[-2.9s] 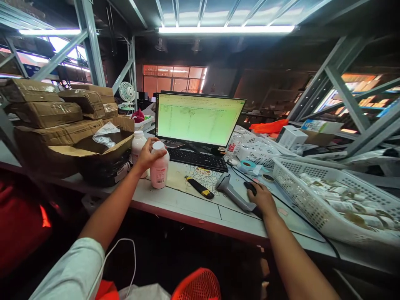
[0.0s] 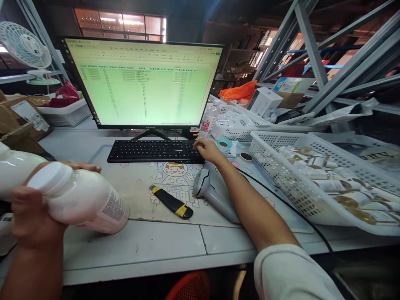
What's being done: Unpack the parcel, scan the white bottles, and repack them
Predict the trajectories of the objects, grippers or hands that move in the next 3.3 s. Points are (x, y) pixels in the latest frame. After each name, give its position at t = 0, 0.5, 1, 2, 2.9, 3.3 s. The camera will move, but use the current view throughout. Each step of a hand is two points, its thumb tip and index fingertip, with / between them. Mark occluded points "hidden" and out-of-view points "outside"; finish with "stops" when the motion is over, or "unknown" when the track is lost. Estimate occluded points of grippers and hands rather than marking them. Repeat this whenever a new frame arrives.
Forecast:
right hand: (200, 147)/(193, 147) (198, 149)/(192, 143) (194, 149)/(190, 140) (193, 151)/(189, 144) (192, 139)/(187, 137) (193, 143)/(187, 138)

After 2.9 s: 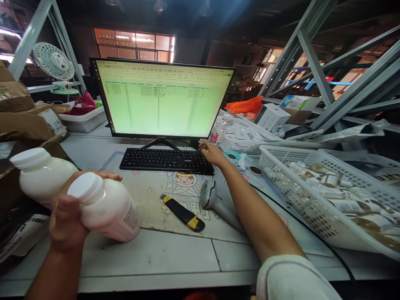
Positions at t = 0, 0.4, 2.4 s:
white bottle with pink label: (106, 208) (110, 209) (108, 217)
left hand: (65, 194)/(101, 179) (66, 193)/(101, 179) (80, 188)/(111, 176)
right hand: (202, 151)/(196, 148) (202, 154)/(196, 149) (242, 189)/(242, 181)

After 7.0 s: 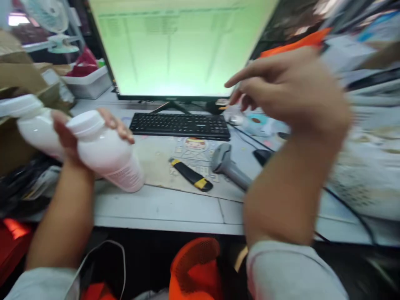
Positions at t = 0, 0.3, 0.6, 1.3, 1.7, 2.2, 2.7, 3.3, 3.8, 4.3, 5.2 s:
white bottle with pink label: (107, 153) (113, 153) (112, 155) (111, 156) (109, 156) (109, 159) (110, 162) (110, 165) stops
black computer mouse: (264, 158) (264, 158) (264, 158) (264, 158) (264, 158) (264, 158) (269, 158) (273, 157) (266, 157) stops
left hand: (22, 104)/(112, 125) (25, 115)/(112, 125) (29, 116)/(112, 125) (29, 115)/(113, 127) (44, 111)/(113, 128) (51, 113)/(113, 129) (45, 114)/(114, 130) (52, 115)/(113, 129) stops

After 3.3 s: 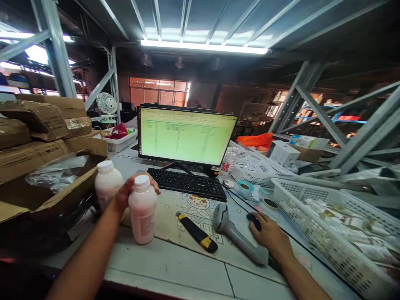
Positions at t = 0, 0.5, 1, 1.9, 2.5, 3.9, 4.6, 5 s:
white bottle with pink label: (143, 210) (142, 209) (142, 210) (142, 210) (140, 208) (85, 204) (96, 190) (75, 117)
white bottle with pink label: (108, 185) (108, 185) (108, 185) (108, 185) (108, 185) (13, 170) (15, 181) (15, 181)
open cardboard box with black plastic wrapping: (53, 192) (53, 192) (53, 192) (53, 192) (53, 192) (68, 201) (81, 190) (84, 190)
left hand: (131, 177)/(151, 186) (132, 177)/(151, 186) (132, 177)/(151, 185) (133, 177)/(151, 186) (135, 177)/(149, 181) (43, 206)/(64, 195) (50, 205)/(61, 196) (53, 207)/(64, 197)
right hand: (250, 220)/(248, 213) (247, 218)/(246, 213) (248, 218)/(246, 213) (249, 218)/(246, 213) (245, 203)/(244, 193) (9, 137)/(43, 132) (99, 166)/(115, 166) (100, 74)/(100, 96)

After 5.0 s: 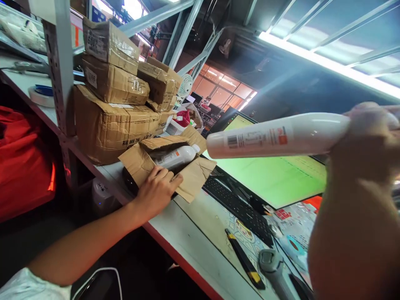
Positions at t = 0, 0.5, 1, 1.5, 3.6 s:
white bottle with pink label: (278, 137) (186, 142) (196, 134) (174, 148) outside
white bottle with pink label: (178, 157) hidden hidden hidden (27, 217)
open cardboard box with black plastic wrapping: (166, 167) (161, 161) (165, 165) (162, 164) outside
left hand: (171, 181)/(179, 178) (163, 171)/(174, 166) (165, 178)/(177, 173) (166, 176)/(175, 171) outside
right hand: (352, 109)/(286, 115) (213, 119)/(212, 125) (218, 100)/(219, 110) (182, 123)/(186, 130) (80, 232)/(85, 252)

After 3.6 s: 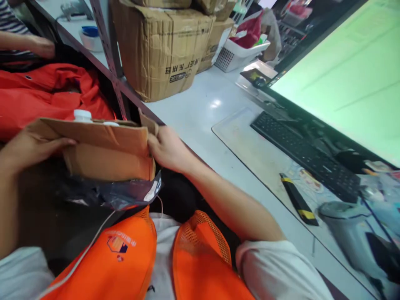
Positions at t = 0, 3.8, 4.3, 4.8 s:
open cardboard box with black plastic wrapping: (103, 154) hidden hidden (164, 156)
right hand: (144, 134)/(149, 146) (161, 165)/(159, 166) (161, 163)/(161, 165) (183, 149)/(185, 161)

